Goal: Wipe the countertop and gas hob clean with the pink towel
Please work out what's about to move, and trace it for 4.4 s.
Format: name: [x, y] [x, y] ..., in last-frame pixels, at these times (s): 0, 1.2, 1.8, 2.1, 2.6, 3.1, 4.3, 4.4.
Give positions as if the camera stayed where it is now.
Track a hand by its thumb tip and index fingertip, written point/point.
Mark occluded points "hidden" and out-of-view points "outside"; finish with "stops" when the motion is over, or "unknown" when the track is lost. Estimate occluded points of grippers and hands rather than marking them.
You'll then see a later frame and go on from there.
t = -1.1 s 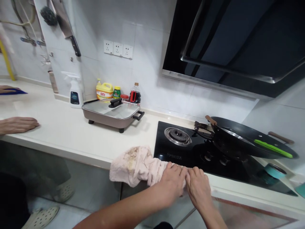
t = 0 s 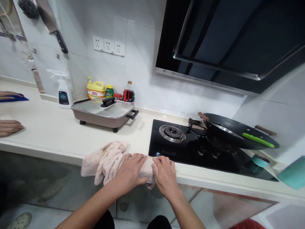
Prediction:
pink towel: [117, 164] [154, 172] [156, 175] [157, 171] [168, 166] [165, 161] [138, 156] [137, 154]
left hand: [146, 176]/[148, 161] [221, 206]/[218, 178] [130, 168]/[136, 158] [135, 157]/[139, 148] unknown
right hand: [155, 164]/[152, 161] [219, 175]/[215, 171] [195, 168]/[193, 161] [184, 147]/[183, 144] [182, 136]/[185, 134] [180, 132]/[182, 130] [150, 147]/[157, 141] [148, 141]/[153, 135]

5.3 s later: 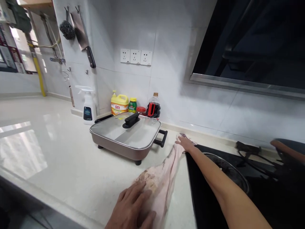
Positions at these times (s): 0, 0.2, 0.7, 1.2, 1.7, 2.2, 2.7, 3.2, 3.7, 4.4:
pink towel: [161, 181] [162, 186] [167, 210] [154, 225] [148, 206] [140, 188] [140, 189] [143, 185] [142, 186] [143, 181]
left hand: [149, 211]/[151, 193] [147, 206]/[150, 191] [149, 208]/[148, 183] [155, 225]/[154, 186] [153, 192]/[157, 181] [196, 222]/[191, 202] [197, 228]/[195, 219] [204, 228]/[199, 210] [199, 224]/[198, 227] [192, 191]/[193, 194]

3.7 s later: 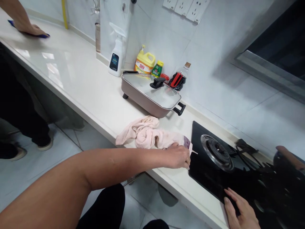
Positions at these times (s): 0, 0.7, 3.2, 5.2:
left hand: [188, 167]/[186, 168] [188, 151]/[188, 153] [187, 157]/[190, 159] [187, 163]/[188, 164]
right hand: [224, 200]/[224, 192] [226, 198]/[224, 191] [233, 204]/[230, 199] unknown

